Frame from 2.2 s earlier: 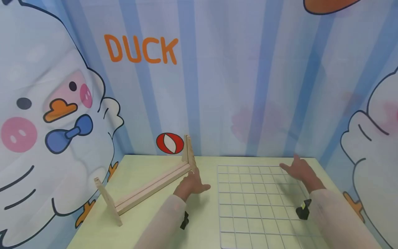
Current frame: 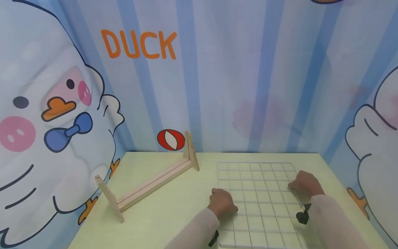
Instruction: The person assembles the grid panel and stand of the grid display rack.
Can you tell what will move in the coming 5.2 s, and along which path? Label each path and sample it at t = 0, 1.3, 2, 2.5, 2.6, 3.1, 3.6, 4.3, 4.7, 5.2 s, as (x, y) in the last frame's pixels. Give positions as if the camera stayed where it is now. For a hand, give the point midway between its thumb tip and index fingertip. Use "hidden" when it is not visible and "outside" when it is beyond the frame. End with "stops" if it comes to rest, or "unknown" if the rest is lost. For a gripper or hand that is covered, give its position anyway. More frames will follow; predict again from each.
white wire grid panel: (261, 199) (257, 178) (257, 167) (256, 162) (256, 161) (256, 152) (256, 144) (257, 135) (258, 130) (258, 129)
left hand: (227, 201) (219, 176) (216, 164) (214, 158) (214, 157) (212, 150) (211, 145) (211, 137) (212, 133) (213, 132)
right hand: (286, 181) (287, 153) (288, 143) (289, 137) (289, 136) (291, 128) (293, 122) (297, 116) (300, 111) (301, 110)

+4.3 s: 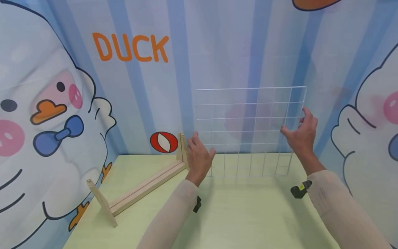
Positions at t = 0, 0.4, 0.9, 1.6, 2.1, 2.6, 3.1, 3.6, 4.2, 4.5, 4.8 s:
white wire grid panel: (248, 136) (249, 131) (249, 130) (250, 131) (250, 130) (251, 131) (253, 132) (256, 131) (262, 130) stops
left hand: (204, 138) (205, 134) (206, 133) (206, 133) (206, 133) (207, 133) (208, 134) (208, 134) (211, 134) (211, 134) (202, 138)
right hand: (285, 117) (288, 112) (289, 111) (262, 122) (247, 130) (240, 132) (240, 133) (242, 131) (245, 131) stops

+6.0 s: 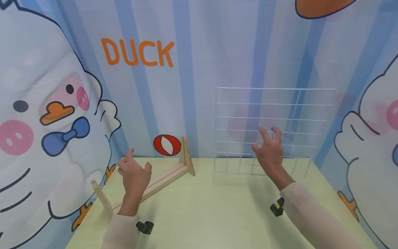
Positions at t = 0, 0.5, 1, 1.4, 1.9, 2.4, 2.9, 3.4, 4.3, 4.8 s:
wooden rack stand: (151, 190) (151, 190) (151, 190) (151, 190) (154, 188) (161, 185) (168, 181) (176, 179) (193, 178) (203, 178)
left hand: (143, 153) (110, 163) (104, 177) (104, 179) (107, 177) (115, 172) (125, 165) (134, 161) (152, 152) (162, 150)

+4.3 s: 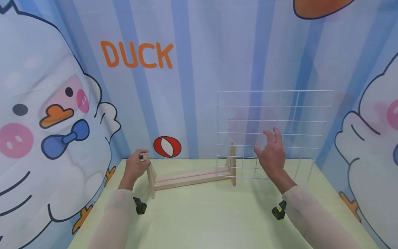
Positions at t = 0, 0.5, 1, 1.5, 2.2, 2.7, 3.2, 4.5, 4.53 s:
white wire grid panel: (270, 138) (270, 138) (270, 138) (270, 138) (268, 138) (268, 132) (265, 111) (240, 103) (240, 103)
wooden rack stand: (193, 179) (203, 179) (211, 180) (219, 180) (229, 180) stops
left hand: (152, 154) (162, 152) (170, 150) (179, 149) (189, 149) stops
right hand: (256, 137) (256, 137) (255, 137) (256, 137) (254, 137) (254, 132) (249, 113) (227, 107) (227, 108)

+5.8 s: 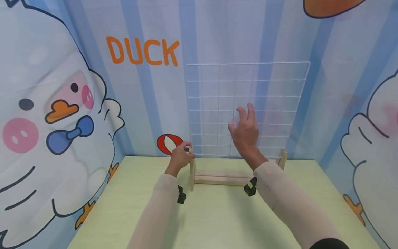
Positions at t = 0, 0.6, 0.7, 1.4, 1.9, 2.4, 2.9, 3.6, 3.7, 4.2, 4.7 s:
white wire grid panel: (244, 113) (243, 118) (243, 118) (243, 121) (243, 124) stops
left hand: (194, 148) (194, 148) (194, 148) (194, 148) (194, 148) (196, 145) (194, 117) (198, 100) stops
right hand: (231, 116) (230, 120) (230, 121) (230, 124) (230, 125) (230, 125) (230, 125) (230, 126) (230, 126) (231, 126) (254, 113)

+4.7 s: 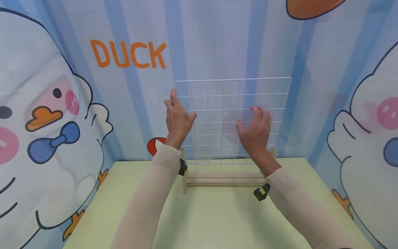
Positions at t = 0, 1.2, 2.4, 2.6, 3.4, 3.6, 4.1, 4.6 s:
white wire grid panel: (231, 125) (231, 126) (230, 139) (230, 142) stops
left hand: (186, 101) (186, 103) (186, 116) (187, 119) (187, 122) stops
right hand: (243, 114) (271, 99) (267, 114) (266, 117) (266, 121) stops

